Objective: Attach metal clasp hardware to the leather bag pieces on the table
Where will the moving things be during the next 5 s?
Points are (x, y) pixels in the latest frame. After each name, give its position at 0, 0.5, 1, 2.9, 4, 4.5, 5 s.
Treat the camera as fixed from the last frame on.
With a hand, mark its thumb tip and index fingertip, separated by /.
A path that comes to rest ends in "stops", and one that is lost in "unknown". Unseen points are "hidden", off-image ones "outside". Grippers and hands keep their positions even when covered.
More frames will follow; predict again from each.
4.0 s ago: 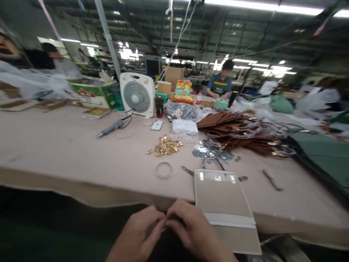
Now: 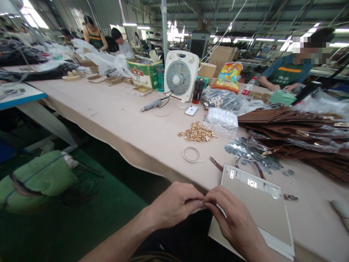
white sticker backing strip: (203, 203) (188, 200) (197, 202) (180, 192) (183, 195) (176, 193) (184, 199)
left hand: (204, 205)/(207, 211) (195, 191)/(191, 200) (202, 195)/(197, 206) (175, 193)/(183, 171) (182, 197)/(187, 202) (181, 188)/(178, 194) (185, 195)/(181, 201)
right hand: (209, 203)/(206, 207) (251, 214)/(246, 215) (261, 176)/(256, 181) (219, 189)/(218, 177) (189, 196)/(185, 202) unknown

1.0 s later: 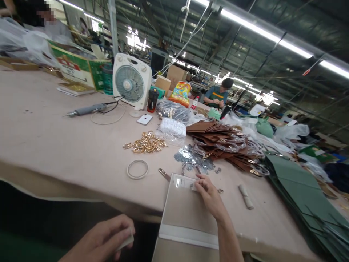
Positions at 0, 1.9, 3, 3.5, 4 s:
white sticker backing strip: (128, 241) (98, 239) (102, 242) (88, 243) (109, 243)
left hand: (134, 229)/(130, 244) (89, 243)/(112, 201) (99, 247)/(108, 250) (98, 232)/(95, 242) (110, 238)/(107, 247)
right hand: (197, 183)/(195, 188) (156, 211)/(157, 197) (112, 239)/(103, 252) unknown

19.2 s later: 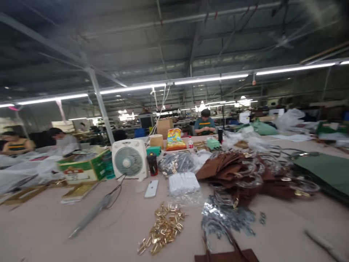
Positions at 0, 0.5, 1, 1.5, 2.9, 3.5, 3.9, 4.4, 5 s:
brown leather bag piece with handle: (226, 257) (226, 257) (226, 257) outside outside outside outside outside outside
gold metal clasp: hidden hidden hidden hidden hidden hidden (187, 224) (203, 259) outside

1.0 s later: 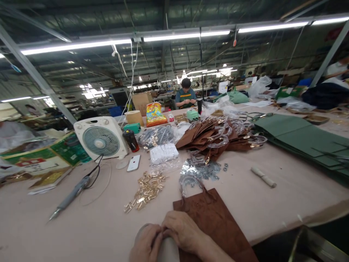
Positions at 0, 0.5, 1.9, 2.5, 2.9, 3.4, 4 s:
brown leather bag piece with handle: (214, 224) (212, 229) (206, 214) (203, 212) (210, 231) (210, 242) (210, 244)
thin white tape roll: hidden (141, 235) (107, 248) stops
gold metal clasp: hidden hidden hidden hidden (165, 183) (177, 204) (177, 206)
right hand: (164, 234)/(163, 233) (174, 209)/(174, 212) (177, 203)/(178, 201) (177, 201)/(178, 200) (183, 195)/(183, 194) (183, 200)/(181, 197) (180, 205)/(179, 202)

